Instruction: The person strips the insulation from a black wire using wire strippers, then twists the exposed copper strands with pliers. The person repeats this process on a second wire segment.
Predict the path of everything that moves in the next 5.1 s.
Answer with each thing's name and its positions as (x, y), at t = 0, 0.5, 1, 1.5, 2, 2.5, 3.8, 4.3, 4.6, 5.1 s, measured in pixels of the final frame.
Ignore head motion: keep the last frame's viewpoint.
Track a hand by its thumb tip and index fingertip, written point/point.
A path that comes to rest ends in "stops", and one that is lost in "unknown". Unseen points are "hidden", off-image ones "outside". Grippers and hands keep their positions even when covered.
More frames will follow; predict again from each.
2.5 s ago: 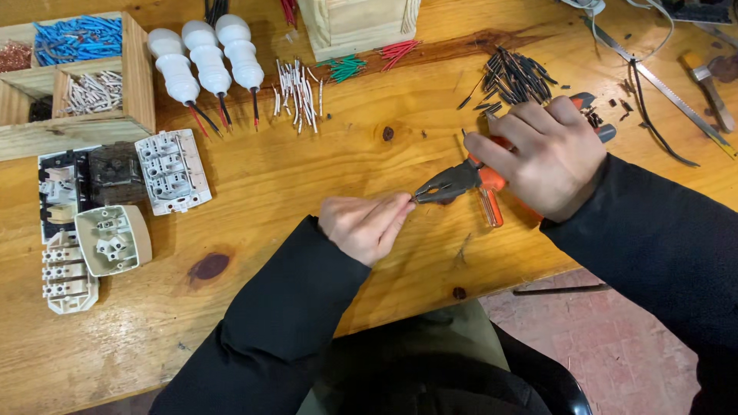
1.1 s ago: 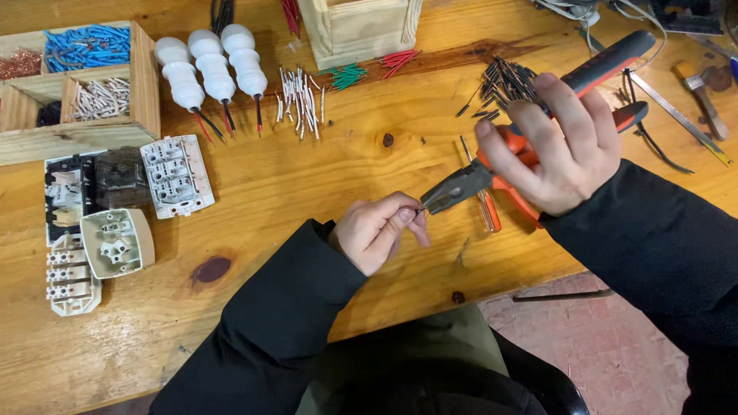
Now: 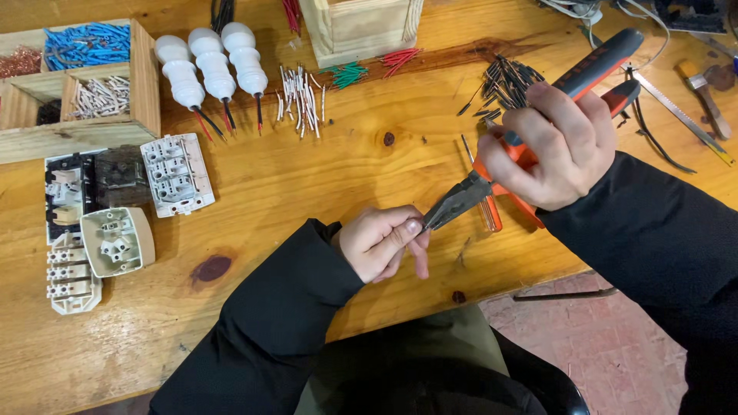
orange and grey combination pliers: (498, 168) (496, 166) (485, 166) (481, 155) (440, 141) (451, 143) (454, 139) (450, 145) stops
short black wire piece: (421, 227) (418, 211) (410, 195) (404, 187) (367, 163) (368, 165) (381, 173) (384, 179) (380, 179) (376, 175)
left hand: (418, 222)/(421, 248) (416, 211)/(426, 220) (407, 201)/(406, 191) (397, 187)/(406, 186) (355, 164)/(362, 157) (366, 169)/(373, 159) (375, 173)/(384, 167) (380, 181)/(386, 178) (376, 180)/(381, 176) (378, 176)/(379, 167)
right hand: (496, 120)/(484, 138) (492, 109)/(499, 129) (492, 118)/(495, 135) (474, 125)/(489, 128) (446, 114)/(441, 116) (462, 124)/(453, 117) (443, 107)/(453, 101) (452, 116)/(450, 113) (454, 118)/(450, 117) (458, 121)/(453, 125)

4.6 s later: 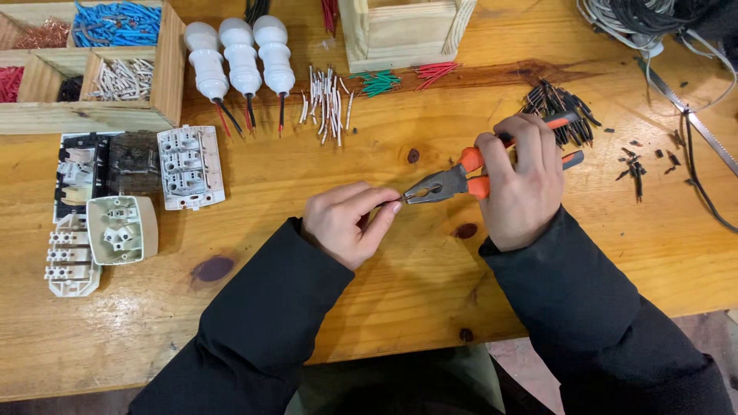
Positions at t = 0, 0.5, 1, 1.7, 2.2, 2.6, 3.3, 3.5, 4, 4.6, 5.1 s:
left hand: (394, 202)/(400, 198) (397, 198)/(399, 189) (394, 196)/(398, 191) (384, 188)/(390, 182) (389, 191)/(397, 183) (394, 195)/(399, 188) (400, 203)/(410, 201) (398, 203)/(407, 200) (397, 202)/(405, 197) (396, 193)/(399, 181) (378, 193)/(391, 186)
right hand: (487, 144)/(483, 143) (490, 148)/(485, 152) (486, 152)/(482, 154) (479, 158)/(479, 153) (486, 154)/(482, 150) (487, 149)/(485, 145) (477, 143)/(483, 142) (482, 141)/(482, 143) (488, 144)/(484, 144) (483, 151)/(485, 155) (479, 151)/(485, 156)

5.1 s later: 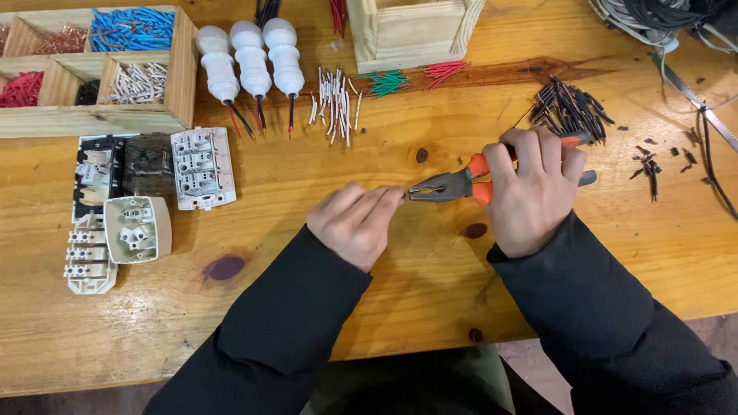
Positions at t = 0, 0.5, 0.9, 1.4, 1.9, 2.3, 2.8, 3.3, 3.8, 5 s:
orange and grey combination pliers: (482, 180) (481, 181) (499, 203) (510, 237) (524, 190) (523, 201) (518, 204) (516, 201) stops
short black wire piece: (405, 195) (403, 198) (412, 217) (419, 235) (412, 210) (427, 228) (430, 238) (427, 231) (422, 215) (420, 215)
left hand: (386, 195)/(400, 188) (402, 196)/(400, 207) (406, 212)/(410, 210) (411, 224)/(416, 226) (406, 212)/(420, 215) (418, 234)/(430, 245) (424, 241)/(430, 254) (423, 234)/(427, 250) (415, 224)/(422, 230) (417, 221)/(426, 234)
right hand: (488, 152)/(495, 157) (488, 146)/(500, 153) (492, 206)/(521, 179) (484, 267)/(532, 268) (523, 164)/(528, 150) (545, 146)/(527, 138) (534, 147)/(528, 158) (540, 147)/(527, 156) (529, 156)/(531, 162) (541, 147)/(531, 153)

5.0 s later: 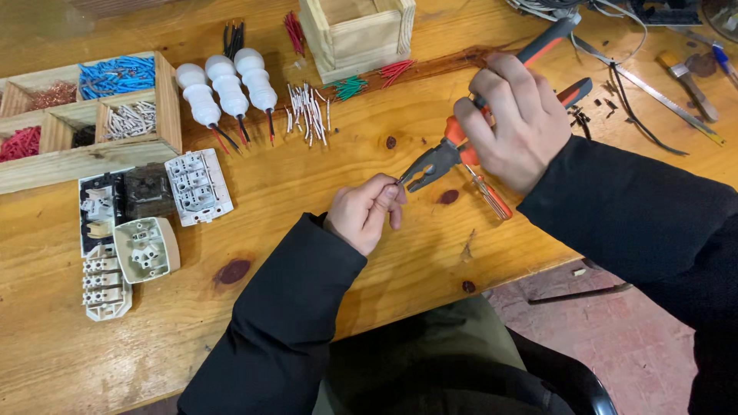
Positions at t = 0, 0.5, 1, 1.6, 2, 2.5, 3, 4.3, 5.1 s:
orange and grey combination pliers: (466, 144) (468, 137) (463, 141) (460, 159) (459, 133) (462, 129) (460, 139) (554, 148) (556, 145)
short black wire piece: (395, 183) (403, 189) (401, 189) (389, 179) (384, 168) (397, 180) (390, 179) (474, 183) (472, 188)
left hand: (394, 188)/(405, 200) (398, 193)/(407, 208) (398, 192)/(408, 208) (383, 178)/(385, 178) (381, 177)/(383, 174) (392, 185)/(404, 198) (386, 187)/(393, 183) (472, 190)/(472, 181) (464, 199)/(469, 198)
right hand: (473, 99)/(469, 107) (480, 87)/(467, 98) (477, 92)/(464, 102) (472, 139)/(470, 142) (475, 126)/(458, 120) (473, 79)/(464, 93) (473, 95)/(466, 105) (542, 171)/(568, 144) (489, 192)/(483, 189)

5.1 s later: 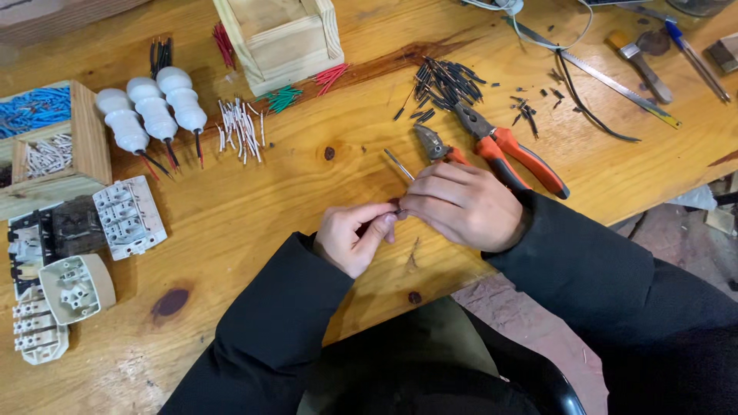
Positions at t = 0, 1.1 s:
left hand: (393, 213)/(399, 211) (491, 173)/(500, 172)
right hand: (403, 211)/(400, 207) (490, 226)/(491, 211)

